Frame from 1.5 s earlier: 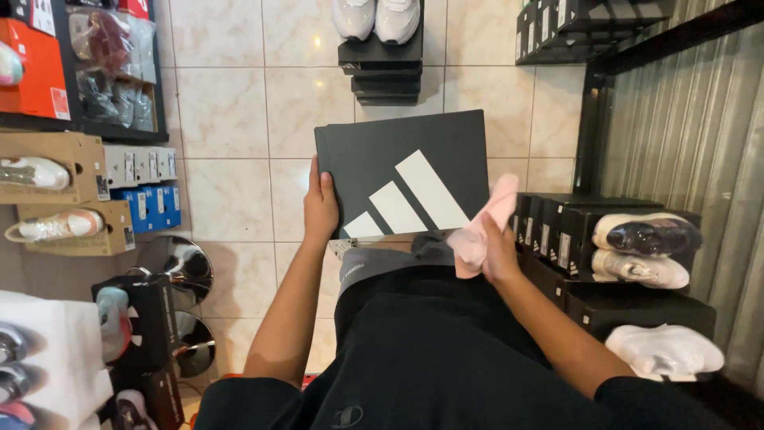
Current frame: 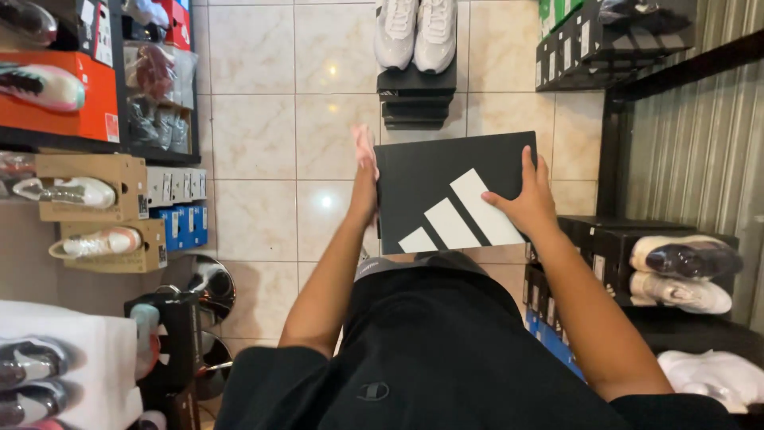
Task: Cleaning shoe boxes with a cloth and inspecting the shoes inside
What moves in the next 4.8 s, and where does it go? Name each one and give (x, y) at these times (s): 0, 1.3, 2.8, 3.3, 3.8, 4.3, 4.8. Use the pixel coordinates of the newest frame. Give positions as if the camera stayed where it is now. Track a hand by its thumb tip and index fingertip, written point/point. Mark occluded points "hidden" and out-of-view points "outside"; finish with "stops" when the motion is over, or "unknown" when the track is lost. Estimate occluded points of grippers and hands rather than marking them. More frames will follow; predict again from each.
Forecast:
pink cloth: (364, 149) (513, 78) (374, 219) (319, 340) outside outside outside
black Adidas shoe box: (454, 193) (444, 145) (448, 198) (429, 223) outside outside outside
left hand: (370, 144)/(370, 142) (533, 111)/(553, 83) (386, 205)/(362, 194) (317, 334)/(320, 302) outside outside outside
right hand: (483, 193)/(529, 146) (518, 137)/(531, 109) (497, 200)/(510, 186) (515, 223)/(503, 213) (290, 422)/(294, 407) outside outside

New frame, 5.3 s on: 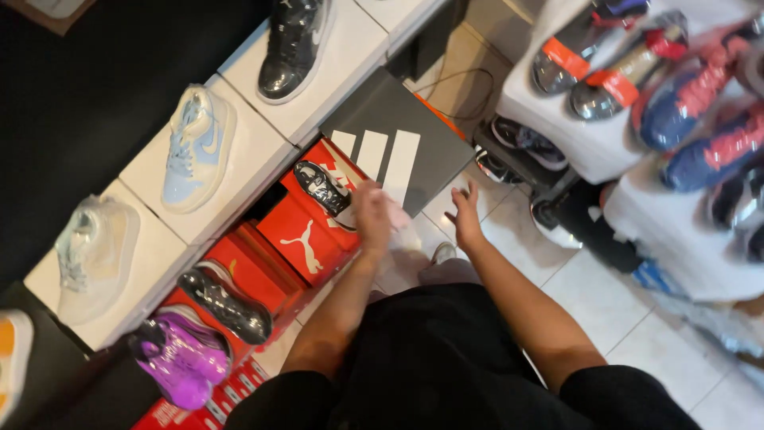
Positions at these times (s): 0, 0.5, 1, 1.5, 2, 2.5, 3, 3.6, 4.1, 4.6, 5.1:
pink cloth: (388, 211) (482, 393) outside outside outside outside outside outside outside outside outside
left hand: (383, 194)/(379, 186) (487, 377)/(497, 366) outside outside outside outside outside outside outside outside outside
right hand: (450, 190)/(466, 185) (486, 390)/(504, 377) outside outside outside outside outside outside outside outside outside

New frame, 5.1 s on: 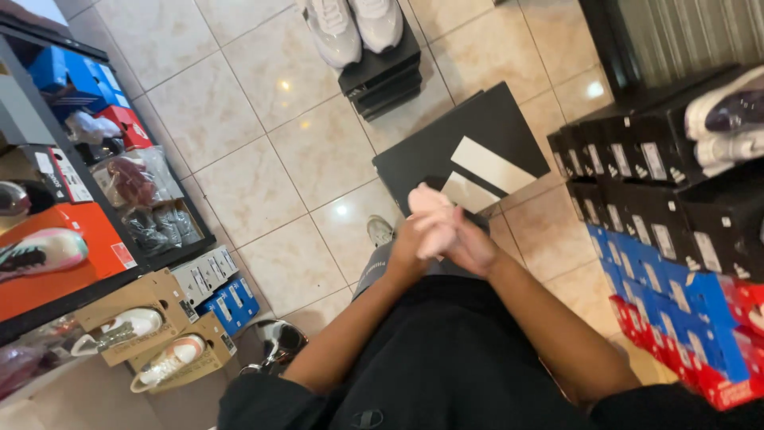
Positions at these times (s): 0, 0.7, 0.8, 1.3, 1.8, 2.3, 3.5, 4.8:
pink cloth: (432, 220) (392, 192) (416, 231) (395, 204) (450, 60) (393, 62) (398, 93) (532, 209)
black Adidas shoe box: (463, 155) (460, 156) (460, 155) (470, 143) (429, 120) (434, 109) (446, 113) (656, 113)
left hand: (439, 248)/(432, 218) (394, 190)/(392, 180) (414, 209)/(409, 205) (370, 180)/(391, 191) (467, 64)/(447, 44) (403, 68)/(389, 54) (396, 111)/(403, 90) (548, 168)/(509, 163)
right hand: (458, 205)/(431, 209) (487, 156)/(526, 99) (488, 156)/(525, 100) (586, 60)/(579, 58) (492, 88)/(497, 61) (494, 84)/(495, 63) (506, 96)/(506, 74) (742, 102)/(734, 77)

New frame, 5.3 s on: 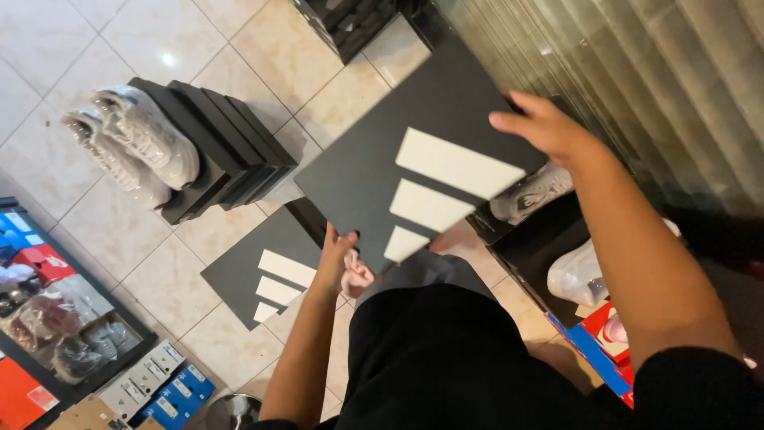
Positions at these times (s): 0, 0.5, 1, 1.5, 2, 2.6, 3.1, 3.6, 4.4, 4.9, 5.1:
pink cloth: (356, 275) (385, 156) (401, 158) (418, 166) (414, 177) (400, 151) (380, 117) (284, 232) (259, 199) (255, 212) (268, 213)
black Adidas shoe box: (420, 161) (430, 80) (443, 113) (454, 127) (448, 131) (446, 117) (439, 119) stops
left hand: (359, 236)/(344, 210) (386, 137)/(382, 132) (411, 147)/(406, 146) (425, 149)/(422, 156) (422, 158)/(419, 165) (398, 133)/(396, 139) (370, 128)/(359, 117) (229, 284)/(208, 291) (224, 285)/(219, 282) (230, 279)/(223, 277) (231, 280)/(223, 276)
right hand: (493, 124)/(493, 97) (472, 53)/(476, 38) (478, 95)/(478, 83) (486, 113)/(488, 97) (485, 121)/(490, 106) (437, 131)/(455, 114) (381, 111)/(395, 110) (306, 272)/(294, 239) (259, 213)/(270, 209) (240, 219)/(261, 212) (255, 220)/(275, 222)

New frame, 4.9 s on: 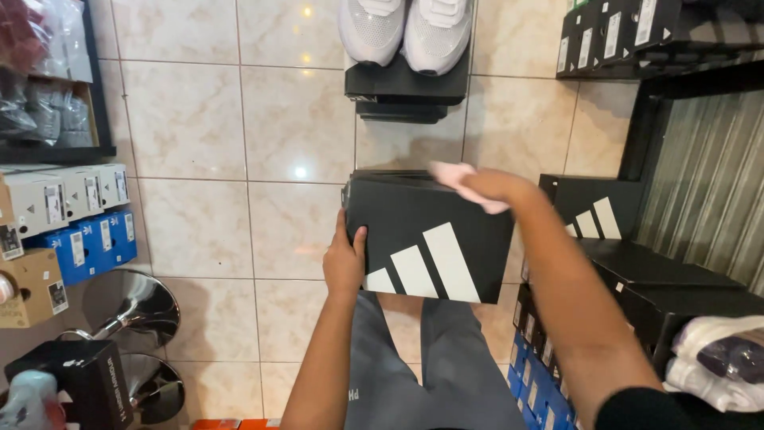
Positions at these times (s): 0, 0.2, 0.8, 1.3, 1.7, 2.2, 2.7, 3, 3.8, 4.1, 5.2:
pink cloth: (466, 185) (462, 193) (451, 240) (417, 266) (511, 215) (455, 294) (422, 280) (400, 286) (357, 265) (364, 240) (490, 165)
black Adidas shoe box: (430, 239) (429, 245) (431, 236) (429, 236) (427, 228) (432, 227) (431, 220) (429, 222) (437, 226) (438, 224) (426, 211)
left hand: (365, 227)/(344, 210) (365, 228)/(346, 209) (357, 224)/(348, 206) (356, 222)/(347, 206) (360, 219)/(348, 202) (361, 218)/(350, 202) (358, 221)/(346, 204) (359, 225)/(345, 208) (342, 240)/(334, 227) (350, 212)/(348, 209) (516, 172)/(513, 137)
right hand: (456, 184)/(455, 184) (447, 189)/(450, 203) (446, 267)/(450, 232) (414, 294)/(419, 258) (500, 203)/(506, 196) (454, 284)/(458, 276) (443, 266)/(428, 257) (426, 268)/(405, 268) (462, 251)/(520, 210) (463, 244)/(524, 209) (496, 205)/(515, 172)

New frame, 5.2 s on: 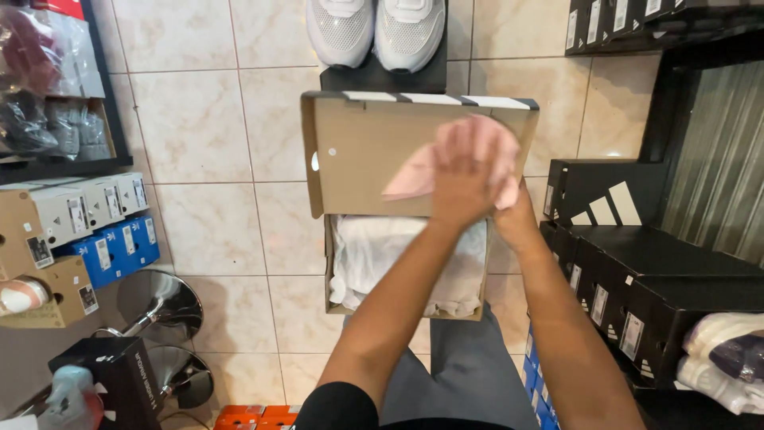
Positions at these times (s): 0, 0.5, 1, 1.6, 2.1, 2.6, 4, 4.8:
pink cloth: (466, 161) (409, 153) (343, 147) (358, 188) (295, 318) (324, 312) (576, 224) (570, 168)
black Adidas shoe box: (412, 209) (410, 206) (409, 201) (418, 215) (406, 267) (429, 256) (643, 189) (694, 166)
left hand: (495, 167)/(487, 131) (440, 150)/(430, 121) (377, 134)/(361, 113) (351, 191)/(351, 168) (312, 287)/(299, 249) (352, 276)/(346, 259) (584, 198)/(565, 204) (551, 140)/(559, 139)
right hand: (480, 200)/(497, 166) (476, 198)/(494, 169) (474, 198)/(491, 170) (490, 221)/(506, 195) (473, 255)/(494, 229) (470, 249)/(497, 223) (678, 182)/(685, 179) (668, 128)/(668, 119)

